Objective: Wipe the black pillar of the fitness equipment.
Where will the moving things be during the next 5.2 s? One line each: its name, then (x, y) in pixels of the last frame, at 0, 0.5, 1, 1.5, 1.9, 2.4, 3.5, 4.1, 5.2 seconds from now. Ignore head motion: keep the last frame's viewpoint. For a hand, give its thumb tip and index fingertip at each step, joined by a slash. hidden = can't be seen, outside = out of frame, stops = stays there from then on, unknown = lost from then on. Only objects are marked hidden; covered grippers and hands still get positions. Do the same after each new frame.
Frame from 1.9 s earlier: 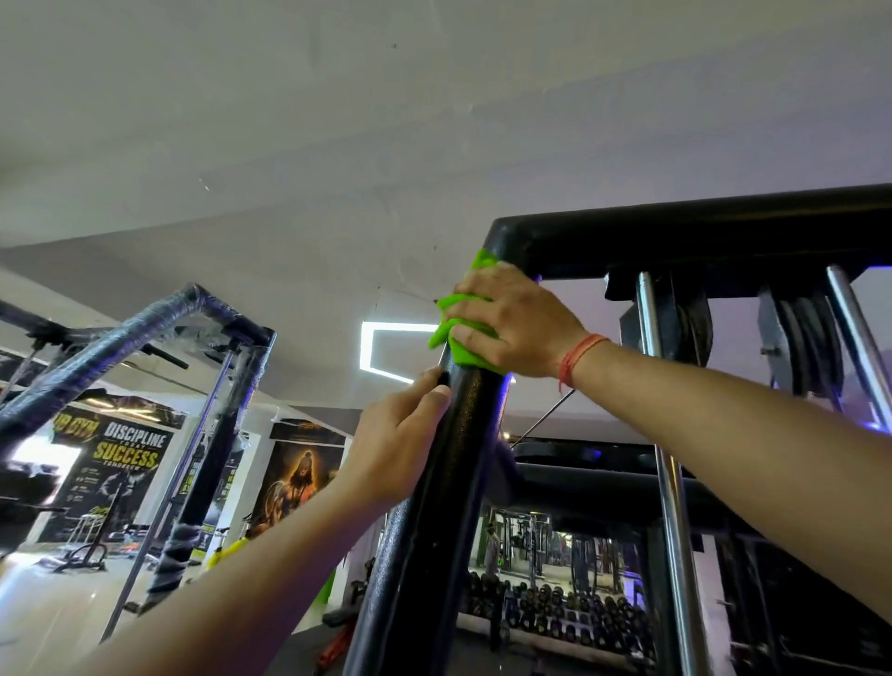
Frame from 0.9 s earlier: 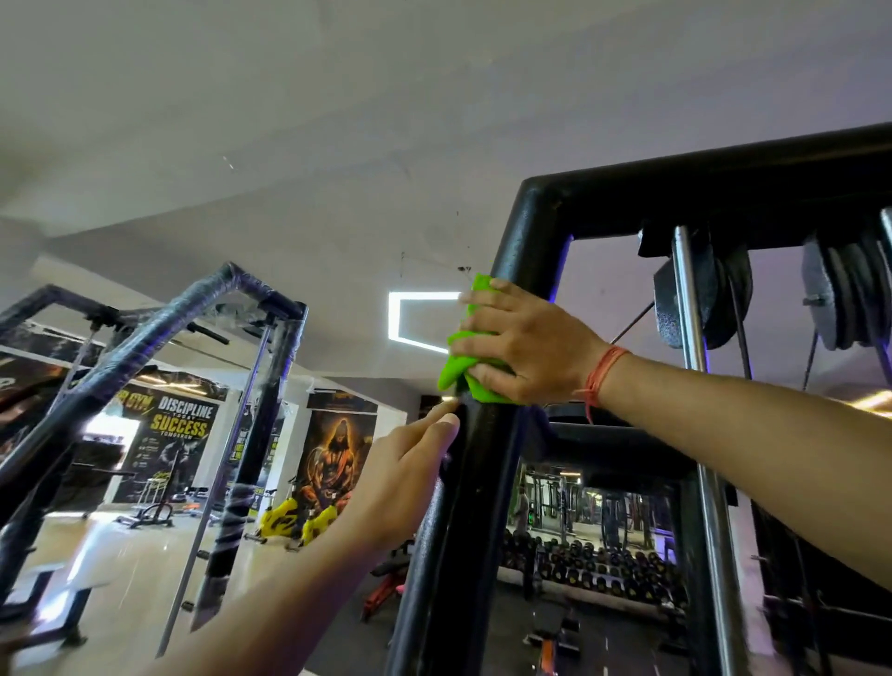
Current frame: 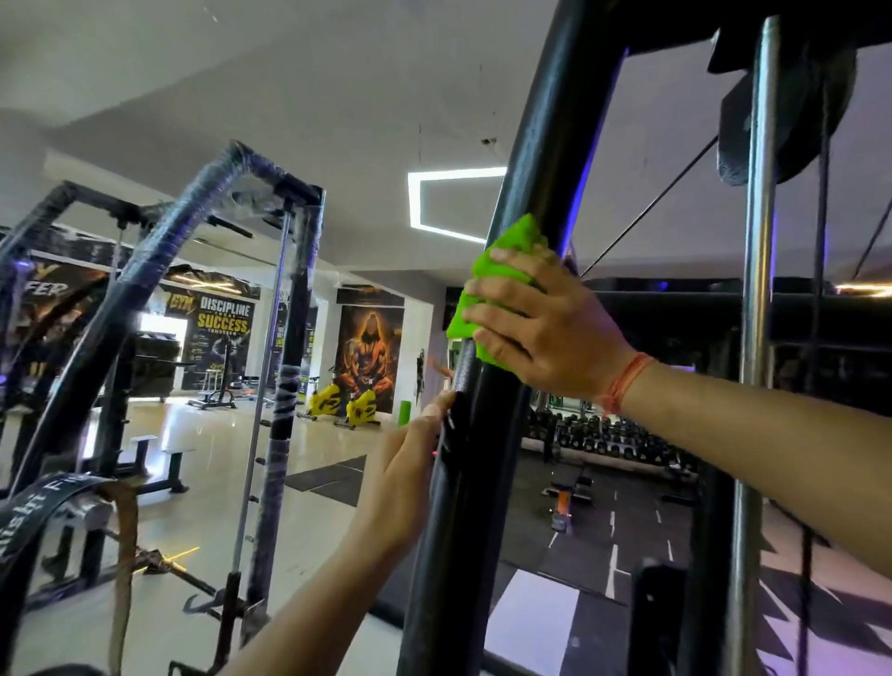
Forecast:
green cleaning cloth: (495, 290) (467, 366) (487, 352) (451, 451) (438, 489) (439, 512) (423, 634) outside outside
left hand: (442, 401)/(486, 420) (422, 465)/(463, 449) (403, 514)/(435, 485) (398, 555)/(433, 529) (385, 616)/(422, 583) outside/(409, 669) outside outside outside
right hand: (479, 331)/(468, 308) (468, 400)/(453, 379) (471, 387)/(458, 358) (447, 491)/(431, 470) (433, 523)/(422, 501) (425, 558)/(413, 528) outside/(403, 650) outside outside

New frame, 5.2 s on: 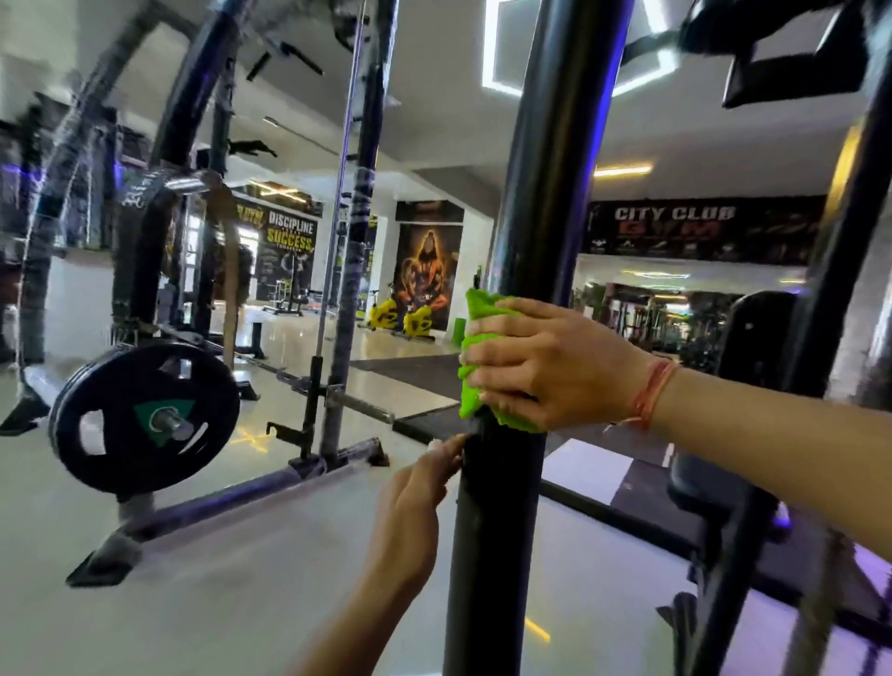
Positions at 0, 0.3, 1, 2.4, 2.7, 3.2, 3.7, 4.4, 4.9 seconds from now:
green cleaning cloth: (484, 357) (478, 392) (488, 448) (467, 670) outside outside outside outside outside
left hand: (443, 449)/(479, 434) (437, 490)/(473, 485) (419, 552)/(458, 541) outside outside outside outside outside outside
right hand: (484, 389)/(473, 375) (480, 435)/(465, 411) (480, 483)/(462, 447) outside/(439, 674) outside outside outside outside outside

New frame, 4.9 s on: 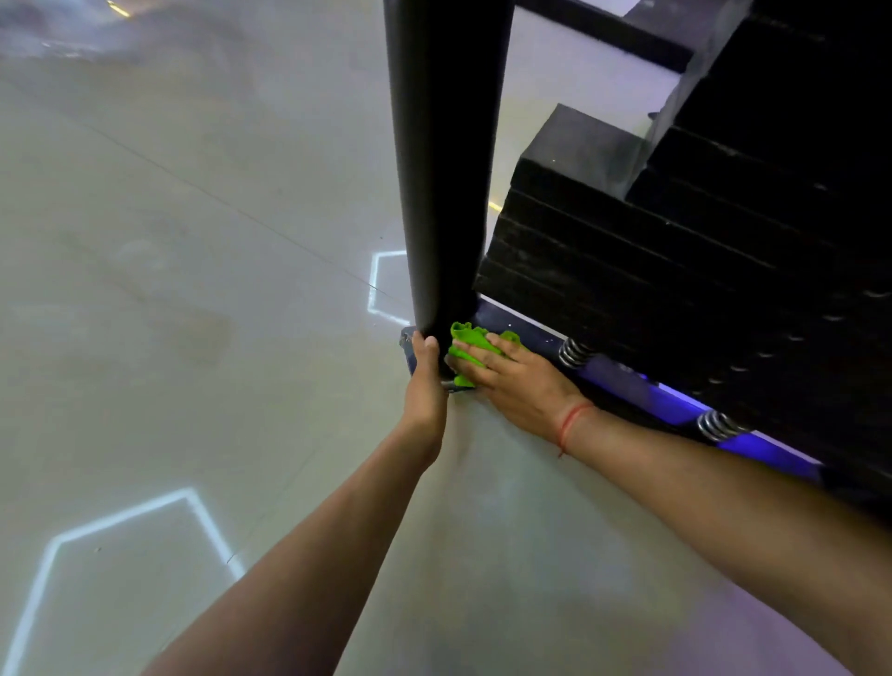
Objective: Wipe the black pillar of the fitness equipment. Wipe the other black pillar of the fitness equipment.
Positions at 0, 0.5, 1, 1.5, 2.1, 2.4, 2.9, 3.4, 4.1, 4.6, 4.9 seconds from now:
green cleaning cloth: (477, 350) (585, 401) (610, 418) (699, 461) (728, 487) (776, 498) (605, 493) (397, 364) hidden hidden hidden
left hand: (437, 338)/(431, 331) (500, 363)/(483, 351) (495, 432)/(527, 381) (535, 458)/(582, 411) (576, 478)/(625, 427) (575, 474)/(624, 423) (564, 448)/(584, 434) (376, 342)/(385, 337) unknown
right hand: (486, 382)/(451, 351) (608, 423)/(566, 398) (625, 448)/(585, 417) (721, 492)/(677, 458) (757, 518)/(700, 477) (806, 539)/(742, 492) (621, 487)/(602, 461) (412, 332)/(378, 332) unknown

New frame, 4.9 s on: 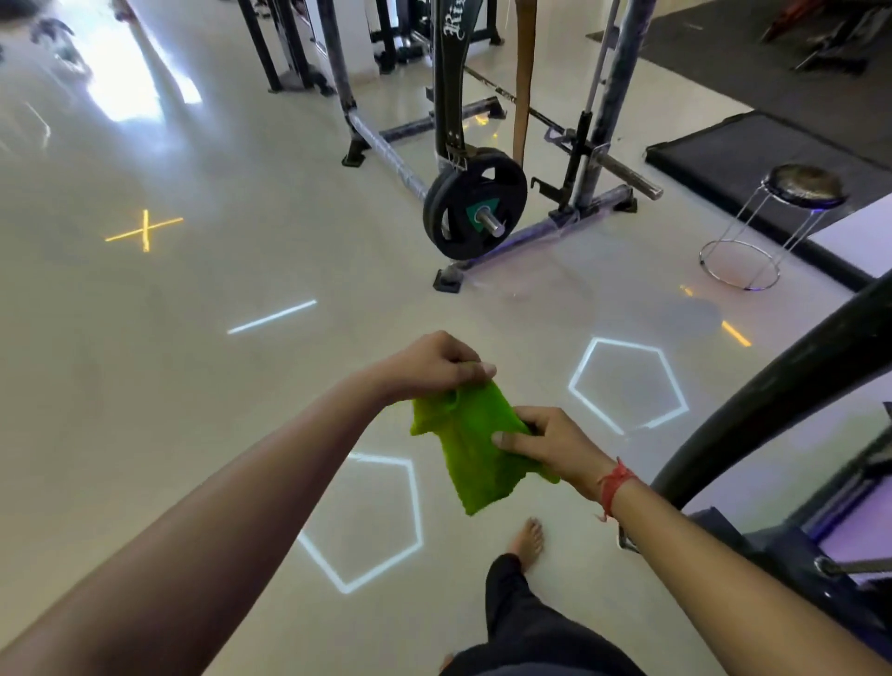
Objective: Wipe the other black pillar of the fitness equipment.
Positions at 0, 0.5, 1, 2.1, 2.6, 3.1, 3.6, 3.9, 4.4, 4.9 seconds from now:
green cleaning cloth: (477, 443) (561, 340) (628, 277) (779, 239) (842, 243) outside hidden hidden hidden hidden
left hand: (495, 369)/(476, 388) (526, 292)/(557, 322) (602, 275)/(626, 258) (772, 221)/(793, 226) (874, 231)/outside outside unknown
right hand: (493, 434)/(488, 429) (584, 307)/(569, 302) (635, 290)/(653, 271) (789, 255)/(804, 247) (856, 242)/(862, 254) outside unknown

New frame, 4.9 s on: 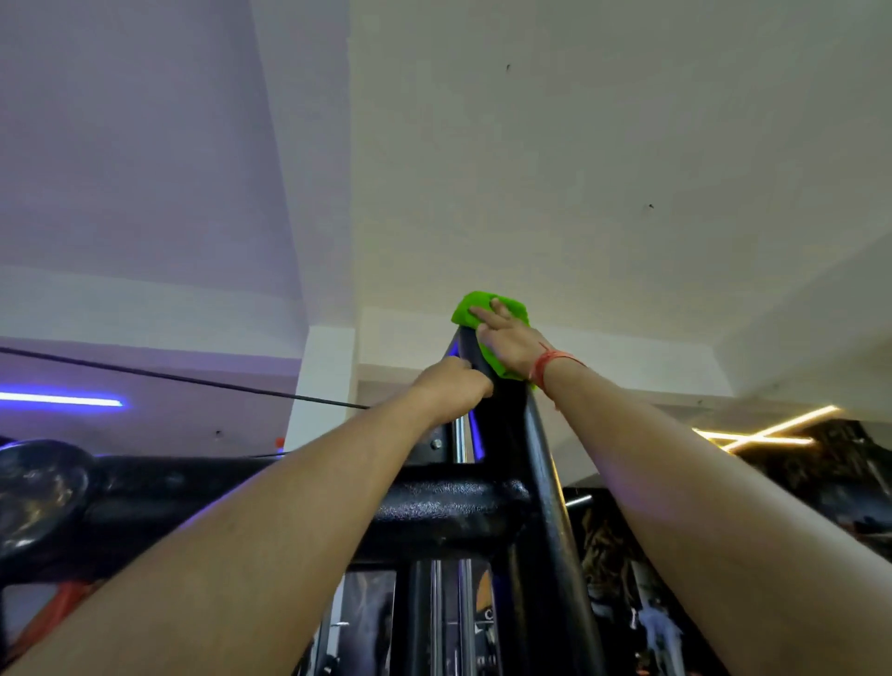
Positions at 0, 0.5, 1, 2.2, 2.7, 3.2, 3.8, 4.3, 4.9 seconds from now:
green cleaning cloth: (488, 321) (476, 308) (485, 318) (501, 334) (486, 334) (489, 361) (518, 379) (510, 398) (530, 507)
left hand: (495, 395)/(489, 398) (466, 366)/(469, 372) (476, 385)/(479, 379) (465, 342)/(471, 379) (469, 352)/(474, 381) (471, 362)/(478, 394) (498, 350)/(479, 402) (529, 497)/(515, 466) (477, 631)/(518, 608)
right hand: (482, 325)/(473, 304) (477, 318)/(471, 293) (488, 330)/(486, 304) (496, 325)/(508, 311) (485, 347)/(485, 320) (485, 375)/(482, 345) (507, 359)/(515, 336) (512, 407)/(505, 368) (535, 526)/(521, 471)

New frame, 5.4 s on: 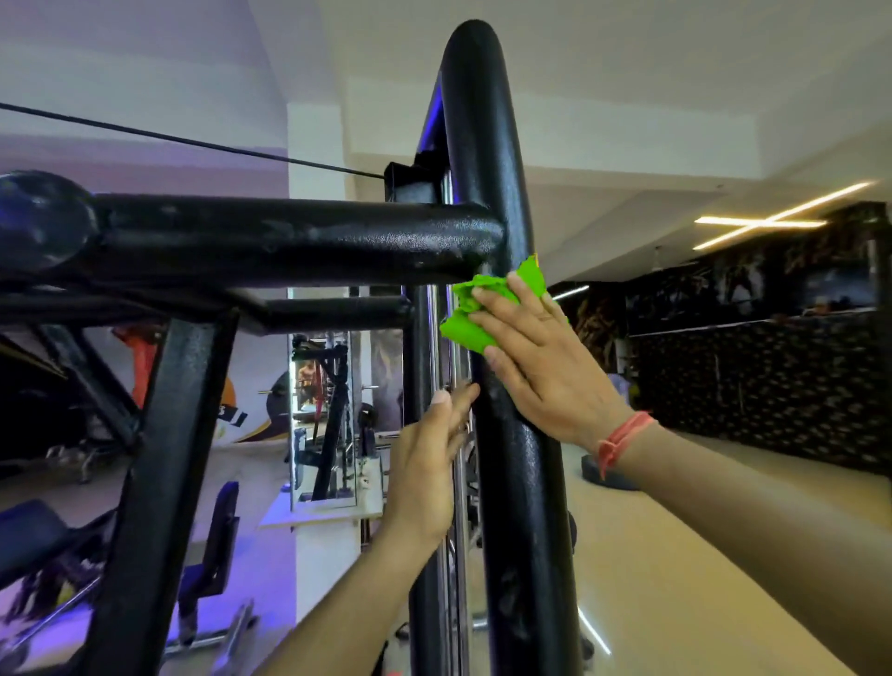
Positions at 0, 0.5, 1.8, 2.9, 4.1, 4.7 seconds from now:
green cleaning cloth: (484, 312) (482, 341) (517, 524) (508, 570) (520, 624) outside
left hand: (456, 385)/(486, 382) (437, 421)/(475, 411) (442, 566)/(476, 530) (479, 672)/(498, 619) outside outside
right hand: (489, 347)/(472, 311) (490, 363)/(475, 323) (515, 543)/(524, 478) (511, 590)/(501, 536) (512, 644)/(516, 575) outside/(574, 671)

